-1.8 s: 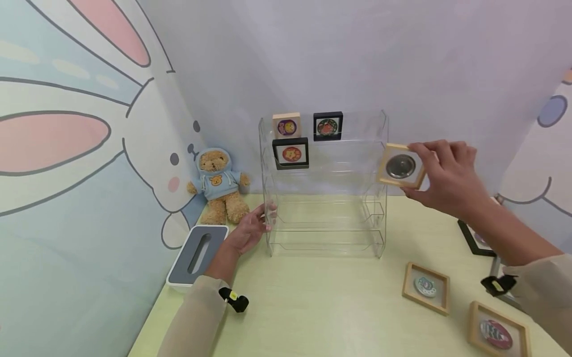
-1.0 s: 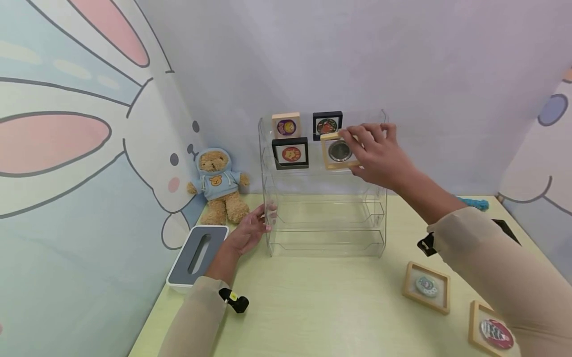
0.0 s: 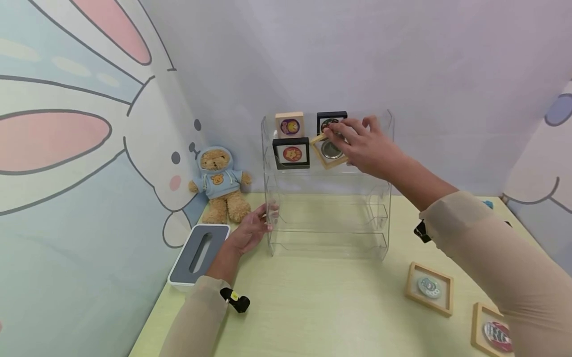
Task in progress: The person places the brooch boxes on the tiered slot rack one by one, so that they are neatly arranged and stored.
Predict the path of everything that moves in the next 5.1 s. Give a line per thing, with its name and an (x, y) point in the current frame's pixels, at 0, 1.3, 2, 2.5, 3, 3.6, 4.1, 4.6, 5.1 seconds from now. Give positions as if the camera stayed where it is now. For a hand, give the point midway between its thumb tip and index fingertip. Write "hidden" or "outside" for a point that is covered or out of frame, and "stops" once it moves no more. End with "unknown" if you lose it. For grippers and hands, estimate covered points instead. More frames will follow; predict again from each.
right hand: (338, 146) (345, 156) (343, 155) (342, 154) (343, 149) (333, 150) (329, 137) (335, 132) (342, 131)

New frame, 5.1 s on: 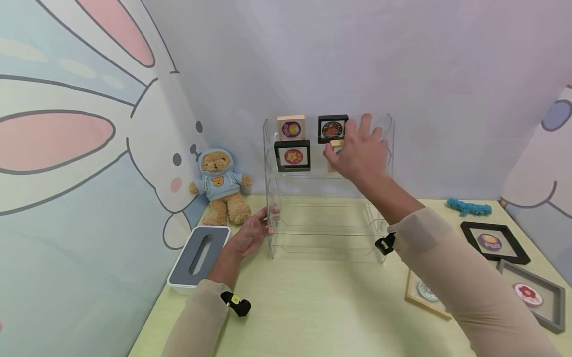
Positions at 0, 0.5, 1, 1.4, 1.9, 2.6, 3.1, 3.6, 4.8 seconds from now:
wooden box with cream, silver-backed brooch: (341, 156) (360, 147) (358, 208) (358, 208) (351, 312) (360, 221) (361, 164) (341, 152) (336, 156)
right hand: (343, 134) (361, 132) (374, 148) (346, 229) (336, 343) (365, 226) (377, 166) (353, 149) (357, 152)

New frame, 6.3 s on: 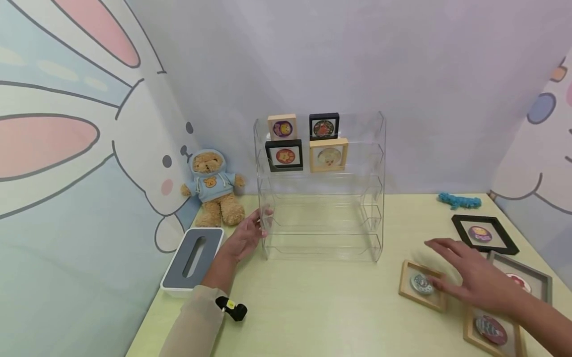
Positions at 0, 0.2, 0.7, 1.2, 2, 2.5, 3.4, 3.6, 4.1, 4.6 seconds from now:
wooden box with pale green brooch: (423, 286) (423, 285) (425, 273) (422, 263) (421, 245) (416, 207) (335, 175) (317, 174) (293, 181) (281, 186)
right hand: (430, 266) (426, 285) (425, 275) (428, 262) (430, 250) (427, 214) (340, 185) (322, 184) (298, 187) (287, 191)

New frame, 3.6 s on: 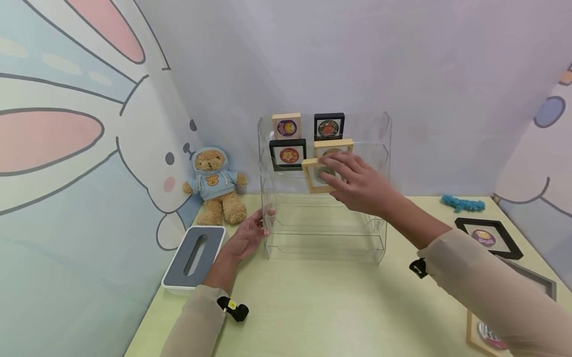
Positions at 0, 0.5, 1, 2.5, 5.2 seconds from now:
wooden box with pale green brooch: (321, 175) (296, 180) (285, 185) stops
right hand: (326, 185) (301, 187) (290, 190) (421, 212) unknown

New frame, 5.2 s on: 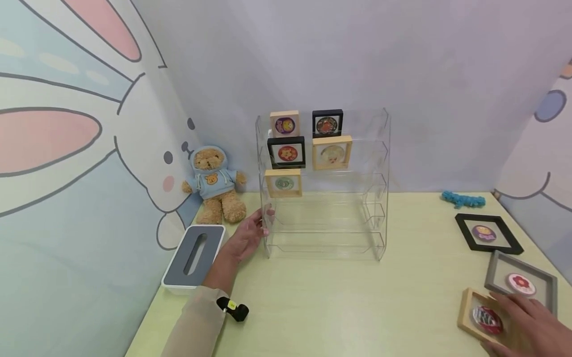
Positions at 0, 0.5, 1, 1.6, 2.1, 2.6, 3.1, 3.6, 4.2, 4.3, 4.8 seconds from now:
wooden box with red patterned brooch: hidden (482, 266) (465, 241) (408, 194) (349, 175) (326, 177) (322, 179) stops

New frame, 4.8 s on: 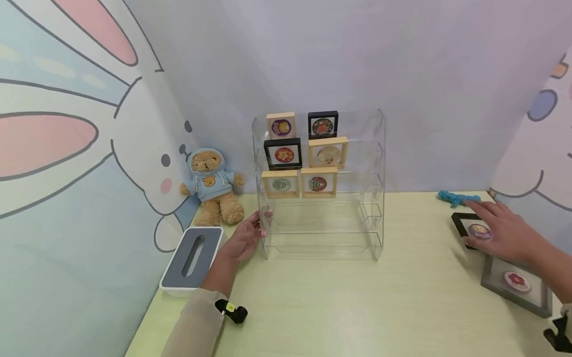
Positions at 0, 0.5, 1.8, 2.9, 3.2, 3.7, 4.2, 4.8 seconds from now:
large black box with purple and yellow brooch: (479, 231) (480, 229) (473, 231) (385, 188) (345, 192) (302, 203) (296, 204) (290, 209)
right hand: (469, 218) (507, 225) (490, 233) (402, 190) (352, 194) (308, 208) (301, 210) (290, 215)

